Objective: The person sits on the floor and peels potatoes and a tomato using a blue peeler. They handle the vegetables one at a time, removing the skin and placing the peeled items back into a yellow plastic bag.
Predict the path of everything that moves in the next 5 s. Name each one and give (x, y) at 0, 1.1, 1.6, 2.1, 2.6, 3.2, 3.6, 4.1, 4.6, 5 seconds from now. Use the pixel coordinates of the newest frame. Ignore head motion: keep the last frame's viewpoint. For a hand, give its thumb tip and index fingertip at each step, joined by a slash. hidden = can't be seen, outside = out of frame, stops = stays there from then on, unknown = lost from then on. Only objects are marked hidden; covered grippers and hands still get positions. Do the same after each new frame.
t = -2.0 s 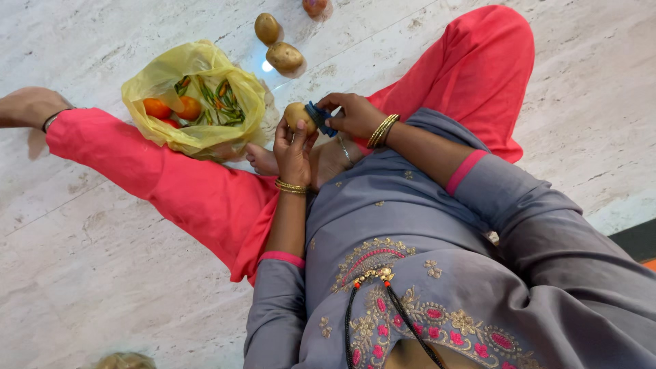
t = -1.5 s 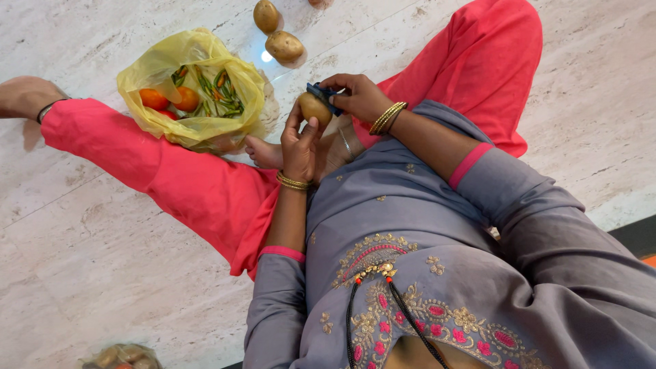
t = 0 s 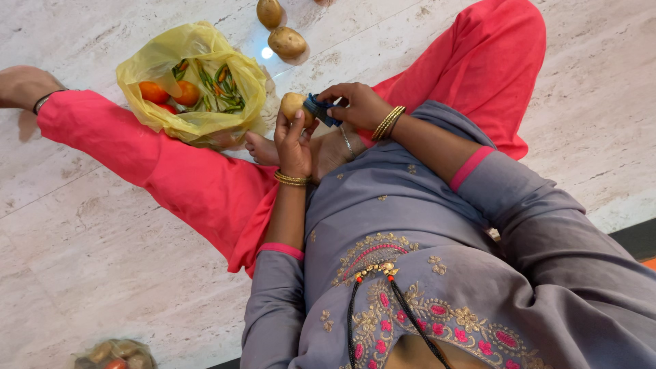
brown potato: (296, 109) (314, 112) (293, 111) (316, 114) (316, 114) (324, 108) (315, 100) (318, 107) (290, 93) (310, 99)
blue cloth-like peeler: (323, 110) (319, 98) (318, 111) (318, 95) (327, 90) (326, 90) (320, 87) (304, 94) (314, 88) (308, 79)
left hand: (298, 112)/(294, 99) (315, 119)/(303, 98) (297, 117)/(285, 103) (309, 114)/(305, 98) (303, 114)/(300, 104) (330, 112)/(321, 95) (315, 104)/(309, 91) (328, 111)/(320, 94) (294, 96)/(279, 89) (317, 106)/(306, 87)
right hand: (331, 114)/(319, 98) (325, 97)/(318, 92) (325, 114)/(321, 101) (320, 103)/(313, 90) (320, 97)/(321, 91) (324, 94)/(320, 84) (329, 97)/(323, 77) (313, 107)/(304, 93) (321, 93)/(314, 74) (319, 83)/(312, 73)

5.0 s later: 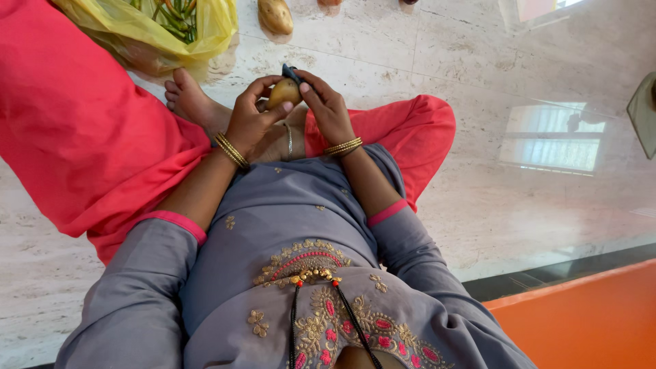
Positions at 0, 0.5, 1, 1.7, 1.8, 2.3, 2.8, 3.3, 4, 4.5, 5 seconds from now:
brown potato: (284, 94) (272, 77) (280, 102) (278, 89) (272, 84) (275, 103) (283, 90) (278, 100) (256, 88) (248, 88) (268, 104)
blue cloth-like peeler: (292, 76) (288, 77) (287, 89) (290, 75) (293, 77) (278, 82) (299, 94) (288, 88) (280, 94) (271, 111) (279, 88)
left hand: (290, 105)/(283, 80) (281, 91)/(264, 71) (291, 117)/(279, 87) (288, 106)/(270, 74) (285, 101)/(265, 71) (289, 112)/(273, 83) (282, 107)/(271, 74) (287, 113)/(275, 83) (264, 98)/(253, 79) (252, 95)/(241, 73) (271, 116)/(261, 86)
right hand: (303, 86)/(296, 73) (293, 93)/(290, 79) (296, 95)/(292, 86) (298, 83)/(296, 72) (295, 90)/(297, 74) (288, 97)/(282, 79) (303, 81)/(292, 83) (293, 96)/(290, 80) (287, 104)/(284, 88) (276, 108)/(273, 97) (286, 94)/(281, 82)

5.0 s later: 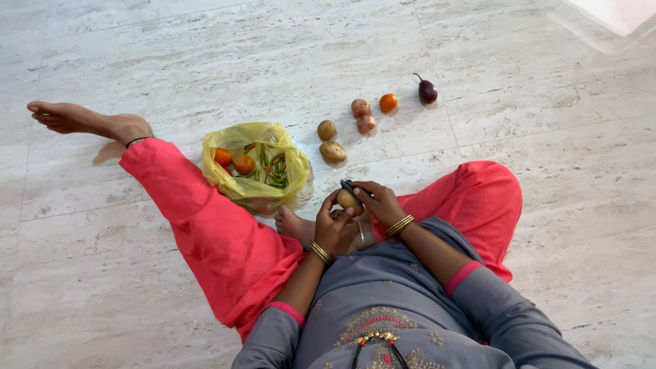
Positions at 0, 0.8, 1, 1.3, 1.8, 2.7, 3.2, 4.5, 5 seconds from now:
brown potato: (348, 201) (347, 204) (339, 201) (332, 200) (331, 200) (329, 198) (340, 201) (348, 202) (330, 198)
blue cloth-like peeler: (351, 189) (351, 194) (351, 198) (350, 198) (348, 200) (345, 200) (353, 198) (350, 195) (350, 202)
left hand: (351, 209)/(343, 191) (350, 210)/(342, 192) (341, 204)/(332, 190) (337, 202)/(332, 193) (335, 202)/(327, 189) (333, 199)/(325, 188) (341, 204)/(331, 187) (348, 209)/(339, 193) (333, 200)/(326, 189)
right hand: (356, 191)/(352, 184) (359, 193)/(354, 188) (355, 200)/(354, 194) (350, 208)/(349, 190) (350, 206)/(350, 195) (349, 207)/(346, 193) (356, 196)/(354, 193) (356, 194)/(354, 190) (349, 206)/(351, 197)

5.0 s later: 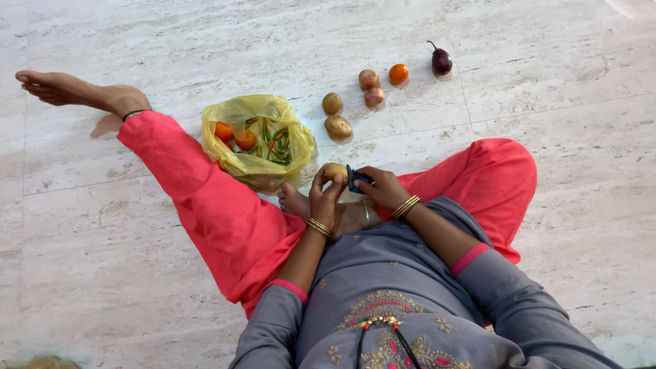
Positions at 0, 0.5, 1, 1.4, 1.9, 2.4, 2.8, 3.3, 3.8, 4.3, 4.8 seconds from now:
brown potato: (335, 174) (347, 175) (350, 176) (339, 176) (350, 176) (355, 178) (344, 168) (308, 108) (314, 111) stops
blue cloth-like peeler: (356, 179) (359, 173) (363, 172) (360, 179) (362, 170) (359, 167) (361, 164) (344, 173) (343, 177) (345, 188) (353, 184)
orange-red tomato: (246, 139) (246, 139) (246, 139) (246, 139) (246, 139) (246, 139) (246, 139) (246, 139) (246, 139) (244, 136) (253, 151)
left hand: (339, 177)/(331, 165) (347, 182)/(338, 163) (351, 184)/(343, 162) (342, 177)/(333, 161) (353, 183)/(342, 163) (358, 185)/(346, 162) (345, 173)/(337, 152) (321, 111)/(297, 95) (290, 112)/(283, 106) (253, 141)/(238, 127) (267, 152)/(245, 141)
right hand: (355, 183)/(357, 173) (362, 171)/(362, 167) (366, 170)/(361, 168) (359, 180)/(358, 176) (365, 168)/(361, 168) (366, 166)/(361, 165) (361, 164)/(359, 173) (342, 176)/(343, 161) (347, 174)/(339, 166) (345, 199)/(346, 179) (352, 179)/(353, 173)

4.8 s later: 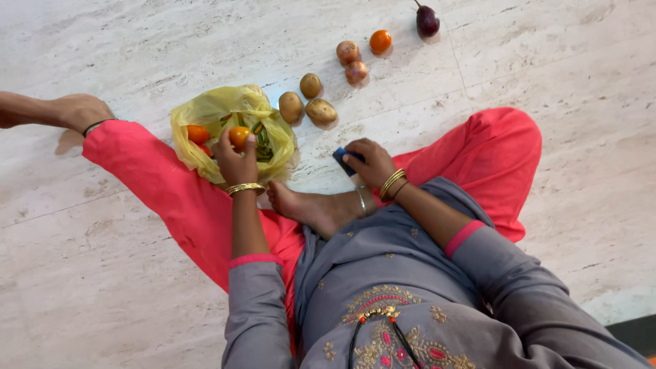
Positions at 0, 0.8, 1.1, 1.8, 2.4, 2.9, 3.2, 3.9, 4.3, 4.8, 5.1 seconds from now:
blue cloth-like peeler: (346, 160) (336, 150) (331, 155) (345, 129) (350, 127) (340, 126) (334, 141) (324, 139) (322, 130) (314, 131) (323, 125)
orange-red tomato: (239, 136) (307, 137) (297, 136) (310, 136) (328, 140) (314, 134) (316, 131) (313, 134) (321, 136) (328, 134) (332, 133)
left hand: (253, 136)/(228, 127) (301, 139)/(301, 130) (292, 139)/(293, 133) (309, 137)/(304, 129) (319, 139)/(326, 129) (302, 135)/(312, 130) (303, 135)/(312, 127) (311, 140)/(310, 129) (321, 139)/(320, 131) (328, 140)/(317, 128) (338, 141)/(328, 128)
right hand: (344, 156)/(345, 150) (361, 128)/(360, 115) (339, 155)/(325, 137) (341, 139)/(343, 110) (347, 128)/(346, 108) (347, 118)/(346, 105) (339, 133)/(336, 124) (330, 142)/(323, 128) (334, 141)/(323, 125) (330, 157)/(319, 128) (336, 132)/(326, 120)

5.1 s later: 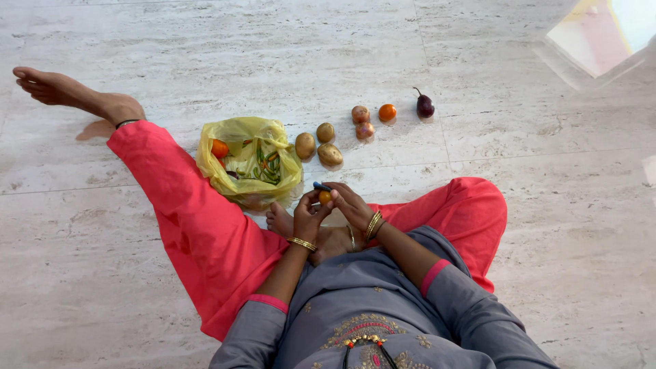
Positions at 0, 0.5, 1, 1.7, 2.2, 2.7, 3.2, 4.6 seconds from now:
blue cloth-like peeler: (322, 187) (320, 188) (332, 184) (337, 192) (332, 183) (323, 181) (328, 180) (316, 185)
left hand: (330, 203)/(322, 192) (329, 205)/(317, 190) (335, 203)/(320, 182) (338, 199)/(320, 184) (341, 205)/(325, 184) (331, 195)/(312, 174) (339, 203)/(323, 182) (326, 200)/(317, 185)
right hand: (333, 193)/(324, 184) (321, 211)/(322, 184) (332, 197)/(332, 177) (341, 190)/(341, 185) (340, 190)/(334, 181) (327, 205)/(324, 183) (337, 189)/(329, 177) (320, 215)/(318, 185)

